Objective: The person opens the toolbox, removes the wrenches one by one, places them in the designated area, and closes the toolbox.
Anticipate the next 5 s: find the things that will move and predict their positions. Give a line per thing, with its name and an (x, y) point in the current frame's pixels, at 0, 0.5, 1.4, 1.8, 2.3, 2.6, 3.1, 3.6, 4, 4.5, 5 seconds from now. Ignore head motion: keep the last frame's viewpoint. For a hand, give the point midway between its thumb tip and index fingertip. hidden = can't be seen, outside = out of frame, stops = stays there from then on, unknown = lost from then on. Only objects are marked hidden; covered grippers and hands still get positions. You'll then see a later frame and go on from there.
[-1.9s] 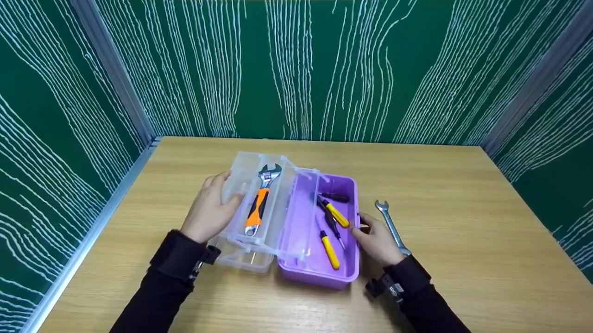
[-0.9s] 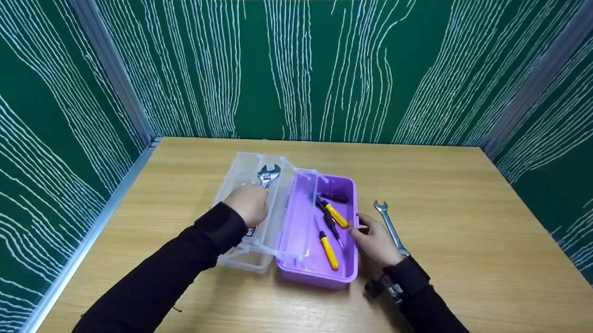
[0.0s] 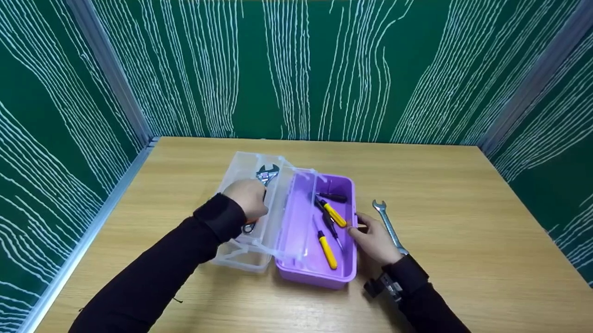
adjustable wrench with orange and black handle: (260, 195) (255, 187) (247, 178) (255, 172) (292, 193) (315, 208) (331, 221) (330, 225) (349, 216) (389, 202) (414, 201)
left hand: (269, 206) (268, 192) (264, 181) (265, 174) (300, 197) (321, 214) (335, 229) (337, 231) (320, 222) (253, 192) (230, 193)
right hand: (360, 218) (360, 218) (360, 216) (370, 202) (362, 197) (346, 205) (334, 218) (336, 218) (357, 208) (394, 195) (416, 195)

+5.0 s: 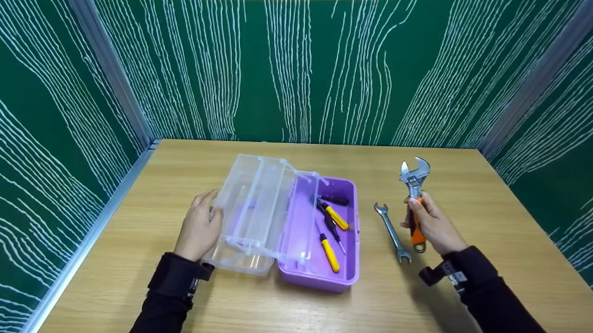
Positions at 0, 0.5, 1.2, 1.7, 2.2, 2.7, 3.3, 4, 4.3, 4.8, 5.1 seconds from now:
adjustable wrench with orange and black handle: (416, 204) (426, 213) (434, 219) (436, 224) (435, 228) (437, 232) stops
right hand: (418, 198) (429, 206) (436, 215) (442, 218) (442, 221) (447, 230) (445, 235) (418, 197) (385, 210) (364, 217) (363, 217)

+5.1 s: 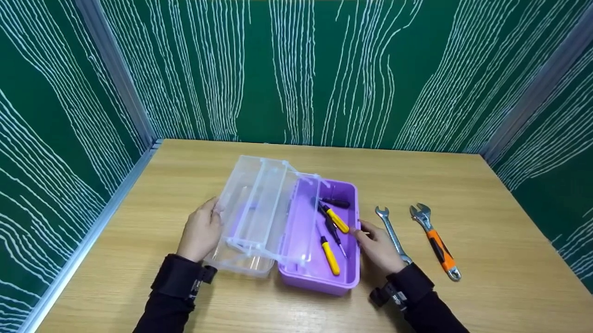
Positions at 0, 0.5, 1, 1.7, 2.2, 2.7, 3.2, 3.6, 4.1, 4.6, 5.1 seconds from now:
purple toolbox with clear hinged lid: (287, 225) (287, 225) (287, 225) (289, 224) (290, 223) (293, 222) (299, 218) (311, 219) (318, 220) (320, 223) (325, 228)
left hand: (230, 202) (212, 202) (231, 226) (233, 227) (227, 219) (235, 206) (258, 199) (289, 205) (325, 215) (360, 234) (378, 254)

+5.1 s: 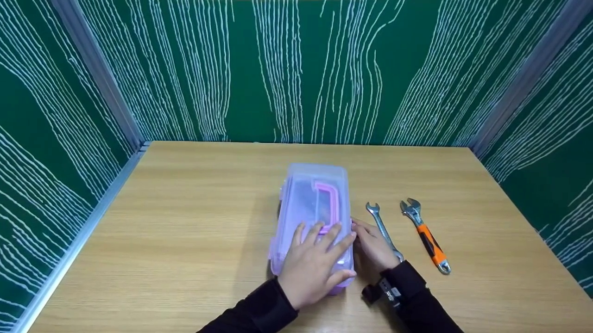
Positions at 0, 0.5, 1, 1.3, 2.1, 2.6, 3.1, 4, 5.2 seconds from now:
right hand: (358, 218) (359, 218) (356, 229) (360, 229) (377, 217) (371, 215) (363, 216) (362, 220) (361, 222)

